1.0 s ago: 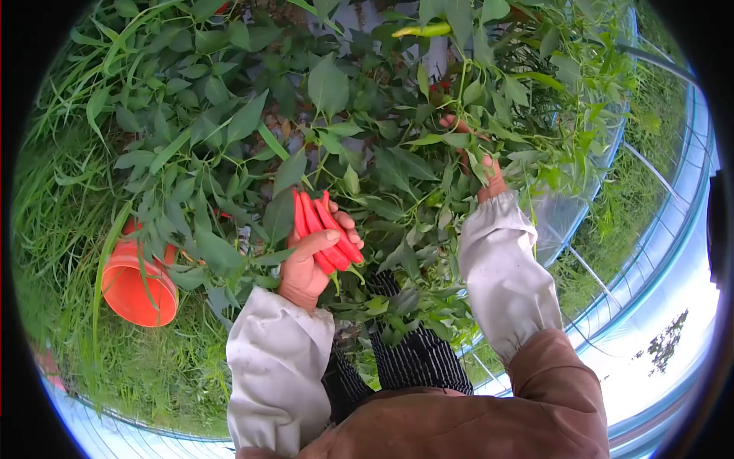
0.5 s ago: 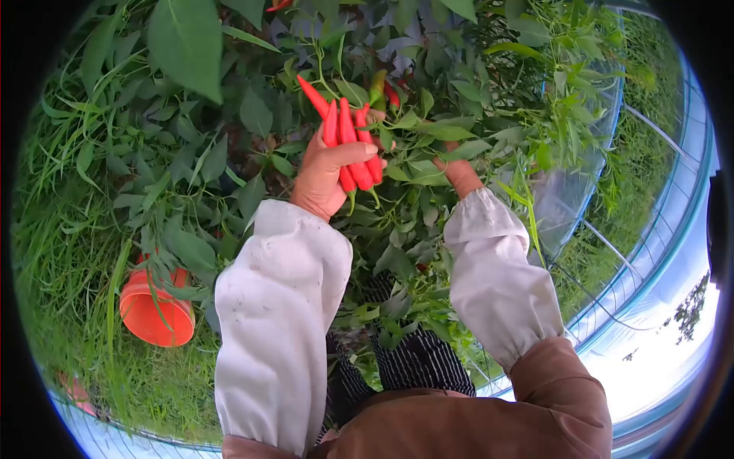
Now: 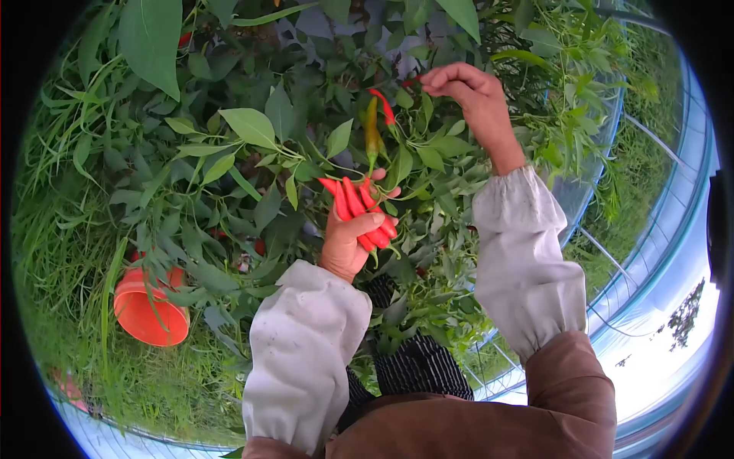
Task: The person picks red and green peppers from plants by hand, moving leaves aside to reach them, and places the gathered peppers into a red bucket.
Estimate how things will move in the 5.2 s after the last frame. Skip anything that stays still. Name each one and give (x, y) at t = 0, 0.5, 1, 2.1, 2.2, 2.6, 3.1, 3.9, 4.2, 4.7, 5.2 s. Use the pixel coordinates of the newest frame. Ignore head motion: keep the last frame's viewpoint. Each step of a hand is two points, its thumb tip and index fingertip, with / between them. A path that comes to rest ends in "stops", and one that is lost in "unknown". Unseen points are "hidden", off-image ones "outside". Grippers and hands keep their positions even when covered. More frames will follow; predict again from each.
bunch of red chili peppers: (362, 213) (359, 223) (360, 224) (355, 210) (358, 210) (344, 204) (349, 221) (351, 226) (353, 220) (348, 213) (349, 208)
small bunch of red chili peppers: (409, 83) (437, 82) (466, 63) (420, 143) (428, 157) (301, 64) (229, 45) outside outside outside outside
left hand: (377, 218)/(372, 175) (379, 230)/(373, 193) (380, 230)/(373, 194) (375, 219)/(367, 175) (378, 220)/(373, 173) (360, 211)/(351, 169) (357, 232)/(354, 187) (363, 239)/(362, 197) (360, 232)/(357, 189) (361, 233)/(360, 193) (360, 229)/(364, 191)
right hand: (449, 86)/(436, 78) (444, 76)/(455, 74) (457, 71)/(459, 69) (405, 143)/(412, 135) (414, 151)/(421, 143) (308, 73)/(313, 62) (229, 39)/(234, 36) outside outside outside outside

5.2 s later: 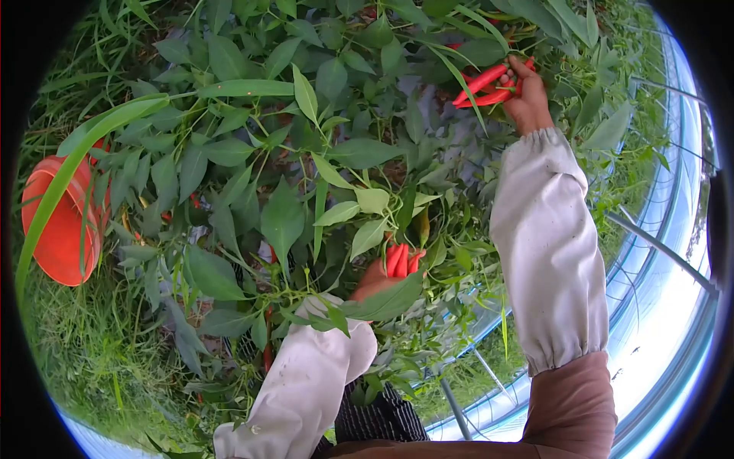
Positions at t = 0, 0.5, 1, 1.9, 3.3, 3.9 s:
small bunch of red chili peppers: (491, 86) (529, 131) (446, 147) (526, 155) hidden hidden
right hand: (511, 58)/(510, 58) (541, 89)/(533, 93) (450, 123)/(441, 122) (548, 125)/(549, 132) unknown

